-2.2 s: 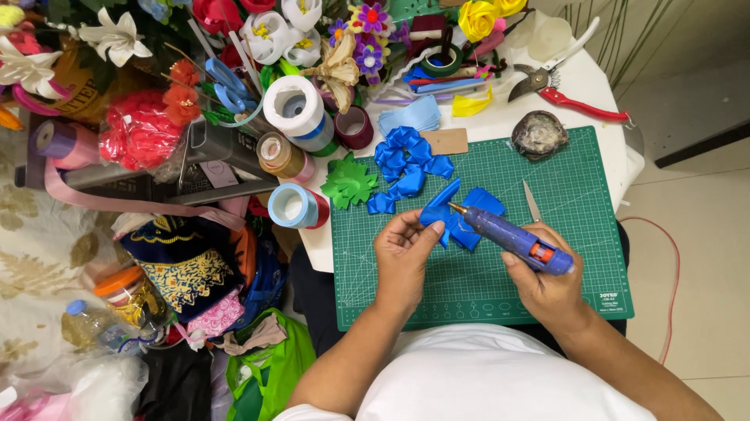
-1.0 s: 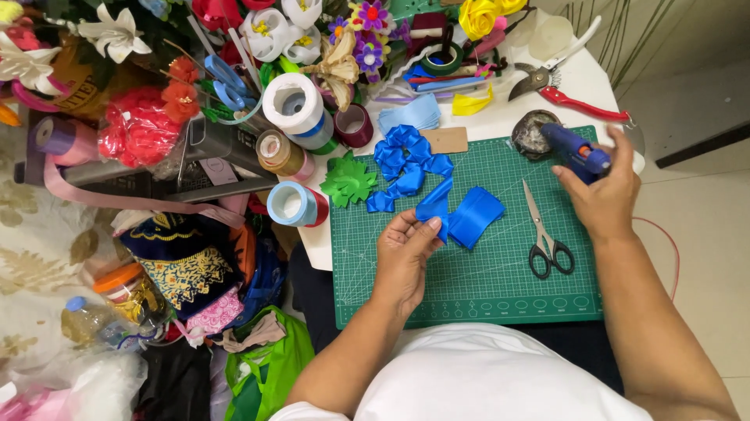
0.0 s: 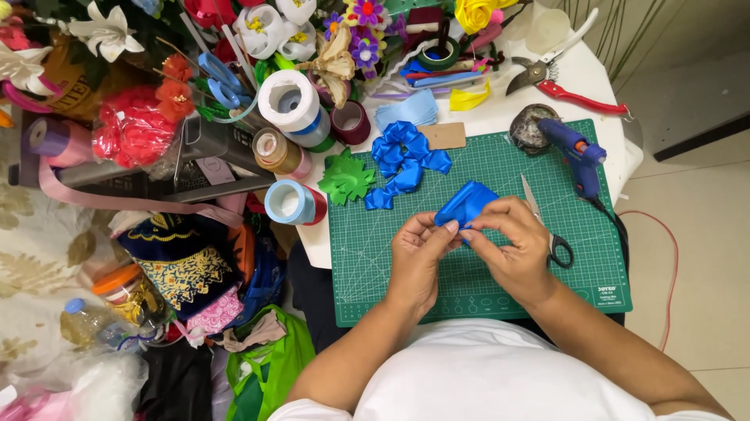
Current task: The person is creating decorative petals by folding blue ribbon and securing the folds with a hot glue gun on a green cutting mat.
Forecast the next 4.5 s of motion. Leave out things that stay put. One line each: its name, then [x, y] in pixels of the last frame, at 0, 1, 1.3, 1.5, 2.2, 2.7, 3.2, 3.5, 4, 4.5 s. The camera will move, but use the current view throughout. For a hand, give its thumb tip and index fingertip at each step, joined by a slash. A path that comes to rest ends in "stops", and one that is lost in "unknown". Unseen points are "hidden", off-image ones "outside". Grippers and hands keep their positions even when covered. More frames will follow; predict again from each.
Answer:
blue satin ribbon piece: [457, 210] [462, 215] [456, 221] [461, 221] [459, 234] [458, 236] [456, 241] [454, 251] [454, 223] [426, 188]
left hand: [458, 223]/[448, 219] [460, 234]/[444, 210] [451, 231]/[434, 203] [460, 241]/[444, 207] [458, 233]/[443, 199] [456, 231]/[440, 200] [462, 244]/[432, 191] [465, 248]/[419, 182] [453, 239]/[416, 202] [422, 205]/[396, 167]
right hand: [465, 227]/[469, 226] [459, 229]/[462, 231] [470, 222]/[475, 189] [477, 215]/[480, 189] [474, 229]/[469, 212] [480, 229]/[468, 223] [490, 225]/[478, 206] [468, 242]/[465, 244] [469, 217]/[470, 224] [475, 213]/[474, 198]

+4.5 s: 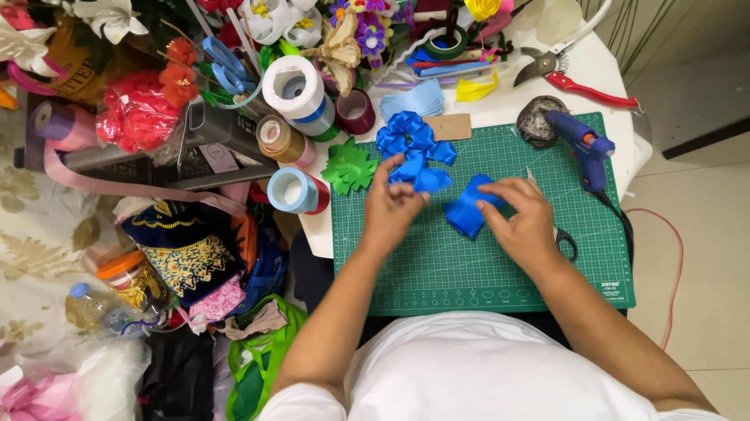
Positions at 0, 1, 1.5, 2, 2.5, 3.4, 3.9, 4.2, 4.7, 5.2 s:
blue hot glue gun: [582, 143] [582, 143] [582, 143] [582, 143] [589, 142] [548, 262] [550, 264] [551, 265] [550, 266] [545, 278]
blue satin ribbon piece: [429, 180] [408, 122] [412, 121] hidden hidden hidden hidden hidden hidden hidden
blue satin ribbon piece: [472, 206] [497, 203] [504, 204] [475, 212] [455, 235] [501, 279] [503, 287] [501, 289] [504, 292] [477, 262]
left hand: [424, 197]/[399, 158] [401, 137]/[401, 126] [447, 182]/[439, 180] [457, 216]/[448, 209] [453, 222]/[450, 214] [468, 255]/[464, 234] [469, 261]/[463, 234] [469, 262]/[460, 235] [471, 264]/[463, 236] [442, 234]/[435, 215]
right hand: [478, 205]/[477, 190] [473, 229]/[469, 226] [499, 213]/[495, 209] [578, 192]/[623, 167] [572, 158]/[578, 161] [538, 275]/[539, 256] [537, 279]/[540, 261] [537, 279]/[539, 263] [537, 281]/[539, 265] [535, 293]/[532, 286]

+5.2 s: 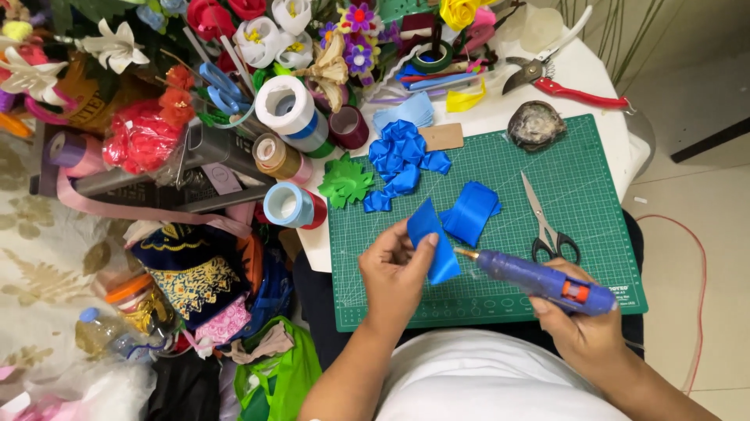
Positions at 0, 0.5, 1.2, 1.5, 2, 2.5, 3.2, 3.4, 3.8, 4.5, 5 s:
blue hot glue gun: [541, 280] [528, 284] [527, 283] [530, 230] [564, 140] stops
blue satin ribbon piece: [434, 242] [420, 231] [419, 232] [418, 230] [445, 255] [489, 310] [471, 234] [468, 238] [462, 236] [462, 241] [470, 250]
left hand: [433, 238]/[426, 220] [421, 225]/[417, 215] [419, 224]/[417, 223] [417, 226]/[407, 213] [450, 257]/[425, 196] [485, 323]/[493, 239] [479, 248]/[481, 241] [474, 248]/[474, 248] [475, 245]/[476, 237] [479, 256]/[471, 238] [476, 256]/[452, 214]
right hand: [534, 296]/[531, 290] [523, 300]/[521, 287] [522, 300]/[523, 289] [532, 251]/[543, 247] [551, 158]/[593, 120] [512, 283]/[498, 274] [503, 253]/[501, 254] [498, 252]/[498, 254] [491, 246]/[497, 246] [488, 246]/[494, 239] [483, 257]/[484, 253]

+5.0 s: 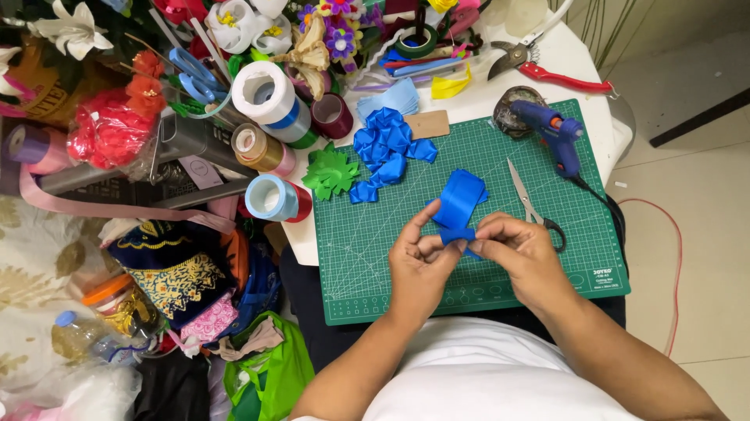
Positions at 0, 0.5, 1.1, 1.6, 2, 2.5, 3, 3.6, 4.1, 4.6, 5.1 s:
blue hot glue gun: [552, 130] [552, 130] [552, 130] [552, 130] [552, 130] [552, 130] [552, 130] [552, 130] [552, 130] [556, 164] [503, 254]
blue satin ribbon piece: [458, 239] [468, 247] [467, 258] [462, 261] [457, 259] [461, 243] [461, 243] [465, 235] [440, 215] [414, 206] [425, 211]
left hand: [464, 244]/[439, 203] [466, 263]/[457, 221] [462, 243]/[464, 213] [457, 247]/[458, 214] [462, 244]/[447, 209] [461, 239]/[431, 200] [464, 245]/[425, 199] [464, 244]/[425, 200] [436, 233]/[426, 213] [414, 226]/[409, 213] [424, 229]/[417, 220]
right hand: [472, 246]/[472, 241] [476, 229]/[475, 214] [490, 238]/[480, 236] [491, 253]/[478, 248] [494, 250]/[476, 242] [467, 248]/[465, 245] [466, 248]/[465, 247] [476, 237]/[474, 235] [557, 173]/[599, 145] [545, 184]/[543, 174] [501, 271]/[504, 252]

